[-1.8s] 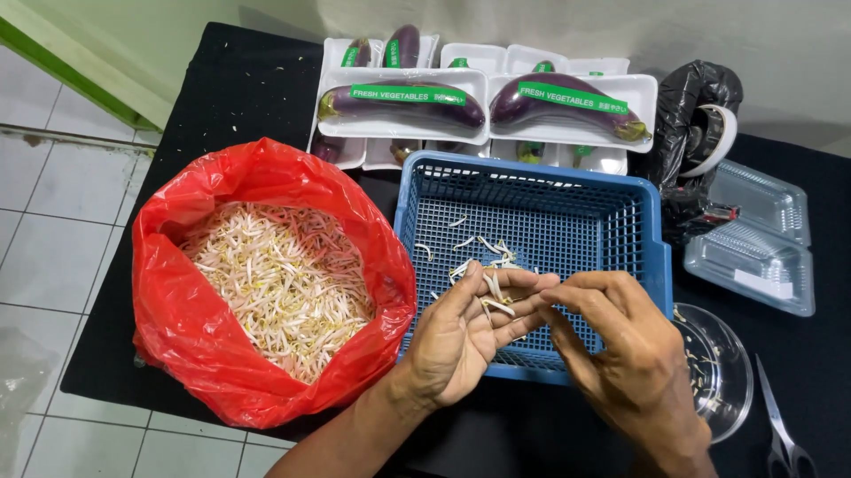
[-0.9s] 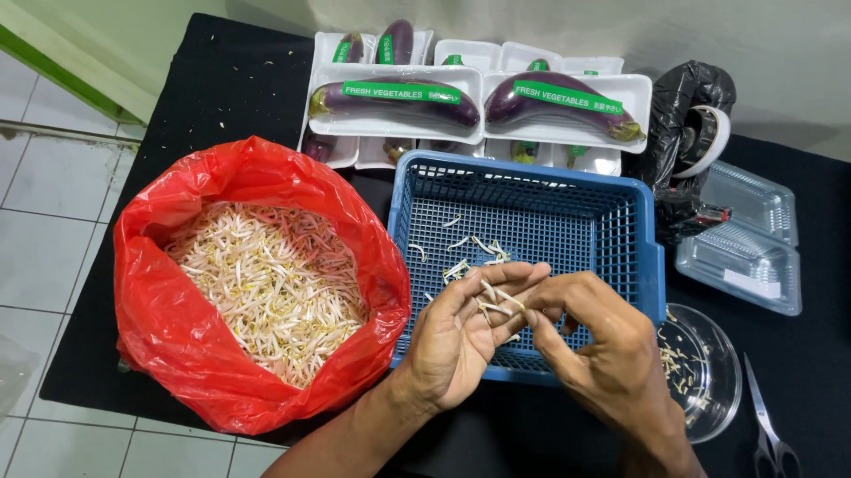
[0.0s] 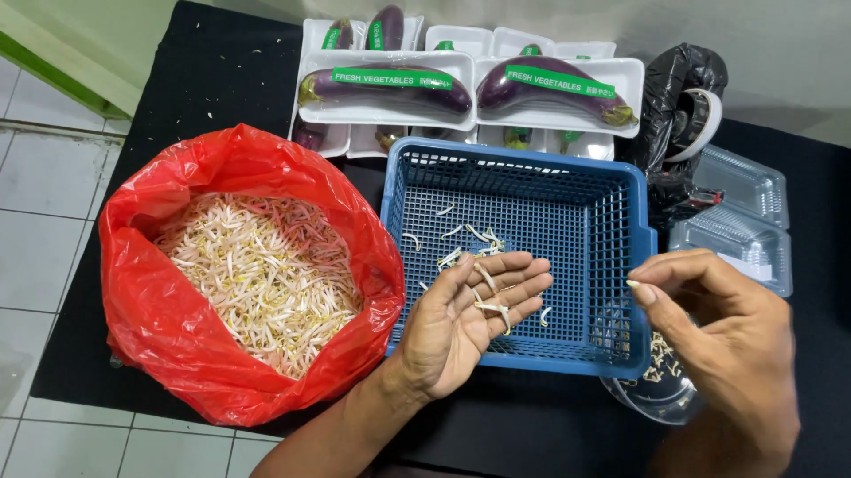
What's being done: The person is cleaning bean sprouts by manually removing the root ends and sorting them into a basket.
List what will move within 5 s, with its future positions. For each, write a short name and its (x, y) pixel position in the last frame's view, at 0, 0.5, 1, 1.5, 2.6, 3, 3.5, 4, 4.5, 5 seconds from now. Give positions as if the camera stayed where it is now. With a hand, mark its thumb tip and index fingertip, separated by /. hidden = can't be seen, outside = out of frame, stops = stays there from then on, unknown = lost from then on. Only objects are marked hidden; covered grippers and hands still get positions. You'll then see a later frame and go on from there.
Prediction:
small bunch of bean sprouts: (491, 300) (493, 300) (501, 287) (486, 276) (492, 295) (490, 296) (482, 300) (486, 287) (516, 281) (505, 272)
left hand: (469, 252)/(527, 257) (462, 244)/(533, 251) (460, 230)/(535, 236) (442, 234)/(511, 227) (535, 299)/(529, 300) (528, 301)/(527, 301) (469, 249)/(530, 259) (465, 251)/(517, 238) (507, 260)/(529, 252) (523, 273)/(526, 272)
right hand: (635, 293)/(638, 280) (648, 334)/(643, 328) (605, 356)/(610, 332) (512, 316)/(518, 319) (543, 302)/(547, 301) (577, 309)/(572, 323) (627, 343)/(627, 324) (493, 276)/(508, 285) (534, 286)/(528, 278) (537, 271)/(534, 272)

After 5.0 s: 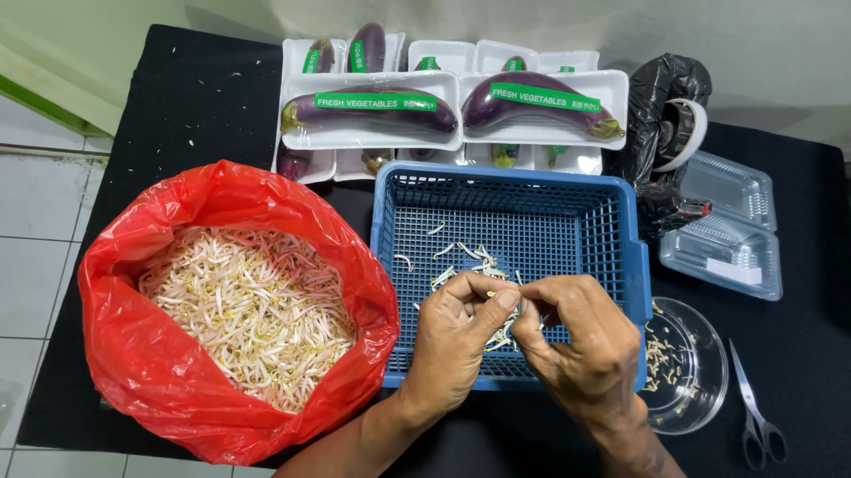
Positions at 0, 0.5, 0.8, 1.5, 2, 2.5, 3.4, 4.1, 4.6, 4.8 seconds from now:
small bunch of bean sprouts: (495, 295) (472, 320) (486, 320) (509, 324) (525, 308) (529, 334) (481, 347) (512, 333) hidden hidden
left hand: (513, 295)/(516, 294) (463, 265)/(514, 273) (429, 254)/(517, 252) (495, 298)/(525, 304) (518, 311)/(517, 306) (529, 316)/(530, 308) (445, 274)/(516, 262) (519, 335)/(522, 332) (470, 335)/(474, 302) (299, 310)/(318, 280)
right hand: (527, 294)/(524, 295) (659, 321)/(647, 336) (668, 345)/(666, 328) (536, 309)/(527, 302) (538, 327)/(533, 313) (527, 315)/(527, 321) (494, 351)/(492, 334) (530, 344)/(528, 335) (539, 313)/(537, 293) (564, 304)/(562, 276)

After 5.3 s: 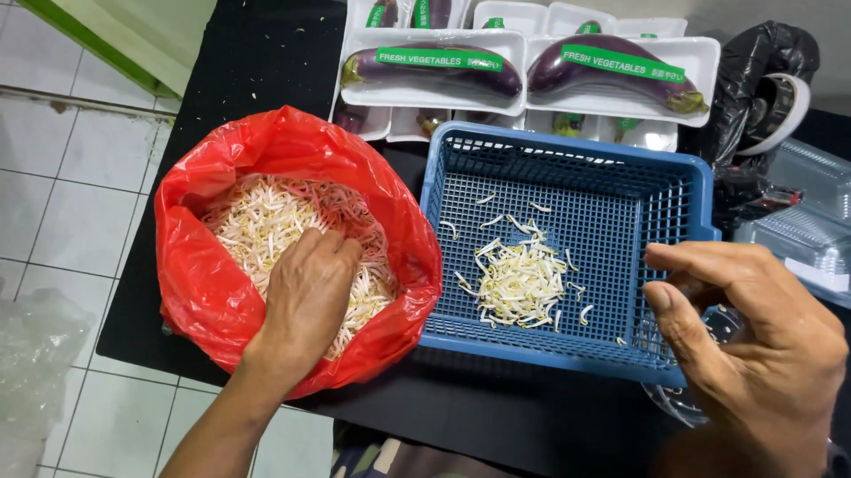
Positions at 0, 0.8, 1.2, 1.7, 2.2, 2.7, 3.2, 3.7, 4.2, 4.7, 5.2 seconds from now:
pinch of bean sprouts: hidden (361, 256) (502, 304) (526, 291) (524, 298) (536, 303) (548, 309) (567, 329) hidden hidden hidden
left hand: (328, 259)/(344, 263) (352, 259)/(354, 232) (496, 306)/(499, 272) (539, 301)/(530, 294) (545, 314)/(543, 310) (503, 273)/(521, 225) (544, 321)/(560, 306) (556, 334)/(558, 331) (572, 348)/(561, 339) (528, 331)/(529, 304) (331, 243)/(339, 239)
right hand: (647, 281)/(657, 253) (595, 302)/(591, 268) (507, 319)/(509, 306) (542, 297)/(549, 285) (591, 331)/(574, 339) (693, 366)/(696, 341) (546, 329)/(537, 325) (577, 333)/(582, 320) (576, 354)/(574, 347) (735, 347)/(723, 370) (687, 338)/(700, 291)

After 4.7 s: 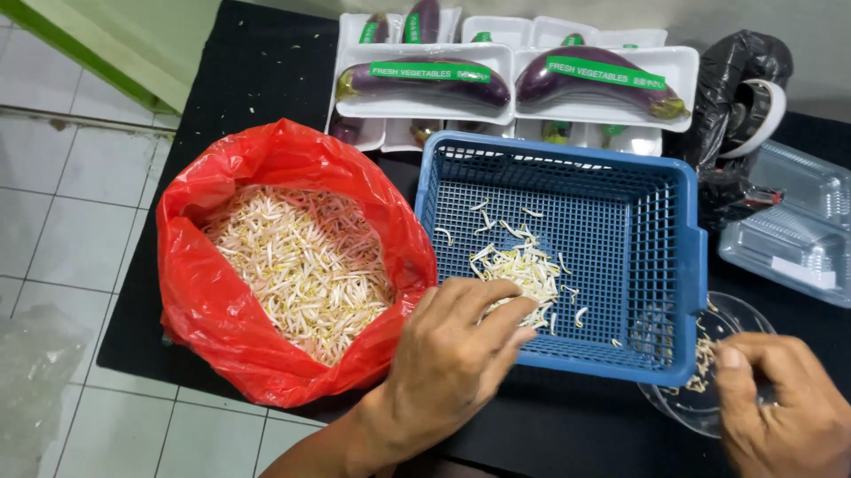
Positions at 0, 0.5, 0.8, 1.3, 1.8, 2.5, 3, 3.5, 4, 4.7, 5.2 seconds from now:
single bean sprout: hidden hidden (347, 235) (520, 312) hidden hidden hidden hidden hidden hidden hidden
left hand: (531, 330)/(532, 303) (335, 249)/(342, 245) (346, 239)/(337, 237) (513, 312)/(507, 308) (540, 306)/(529, 322) (410, 263)/(425, 248) (336, 239)/(341, 247) (397, 260)/(398, 252) (541, 310)/(536, 318) (440, 274)/(458, 252) (327, 273)/(344, 263)
right hand: (732, 344)/(721, 367) (686, 336)/(697, 291) (668, 326)/(673, 277) (528, 323)/(528, 298) (546, 323)/(548, 318) (751, 343)/(743, 349) (707, 330)/(726, 288) (583, 344)/(581, 312) (548, 327)/(549, 319) (726, 347)/(724, 346) (680, 321)/(690, 284)

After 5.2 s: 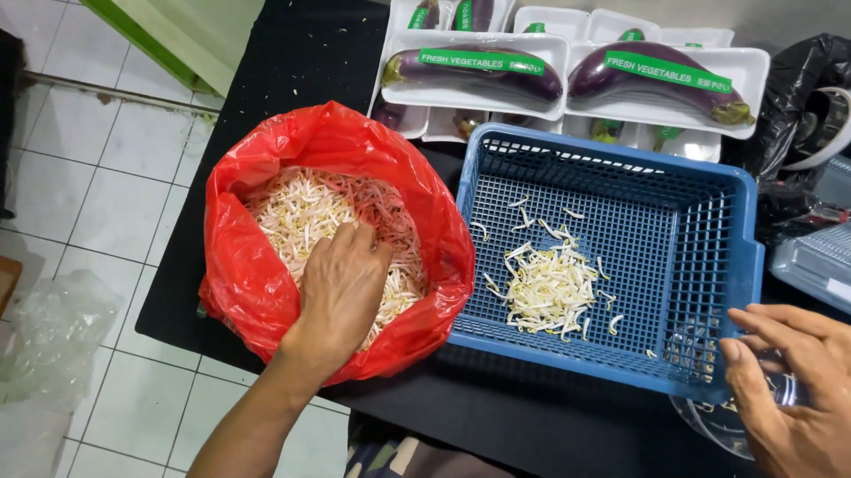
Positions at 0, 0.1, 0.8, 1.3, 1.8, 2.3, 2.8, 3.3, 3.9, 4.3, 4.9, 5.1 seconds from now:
small bunch of bean sprouts: hidden hidden hidden hidden hidden hidden hidden hidden hidden (391, 238) (382, 242) (436, 266)
left hand: (357, 267)/(375, 259) (357, 265)/(374, 262) (376, 262)/(389, 257) (360, 253)/(371, 267) (485, 285)/(482, 247) (559, 295)/(552, 267) (581, 294)/(574, 281) (621, 342)/(598, 331) (388, 241)/(396, 244) (390, 245)/(385, 246) (381, 245)/(388, 241) (429, 265)/(440, 253)
right hand: (726, 345)/(739, 307) (722, 344)/(731, 309) (714, 395)/(721, 339) (666, 377)/(665, 338) (543, 338)/(540, 311) (578, 299)/(577, 290) (579, 289)/(585, 279) (704, 351)/(685, 364) (766, 360)/(790, 320) (704, 334)/(719, 276) (621, 333)/(616, 280) (550, 336)/(547, 296)

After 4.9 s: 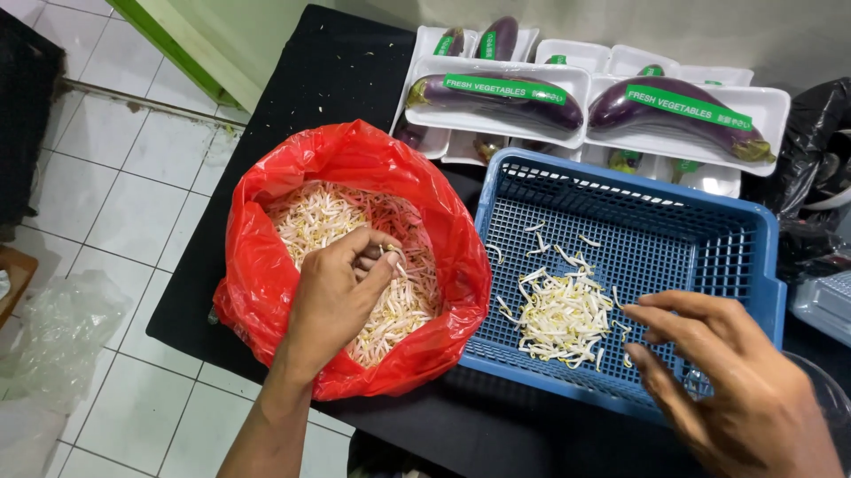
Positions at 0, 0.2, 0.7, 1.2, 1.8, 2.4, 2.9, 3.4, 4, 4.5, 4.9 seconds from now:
small bunch of bean sprouts: (394, 258) (447, 284) (544, 310) (563, 310) (562, 307) (540, 321) (534, 333) (525, 327) (540, 316) (571, 319) (566, 334)
left hand: (392, 260)/(399, 257) (440, 283)/(452, 271) (520, 284)/(564, 284) (553, 297)/(579, 300) (547, 292)/(581, 294) (545, 295)/(564, 314) (537, 293)/(568, 315) (579, 323)/(583, 320) (595, 306)/(593, 285) (525, 237)/(632, 255) (523, 248)/(622, 254)
right hand: (632, 362)/(628, 308) (559, 361)/(558, 320) (561, 326)/(566, 313) (599, 319)/(595, 311) (587, 336)/(598, 316) (586, 350)/(593, 322) (623, 337)/(615, 328) (609, 333)/(597, 327) (738, 346)/(729, 368) (702, 387)/(703, 365) (577, 334)/(577, 310)

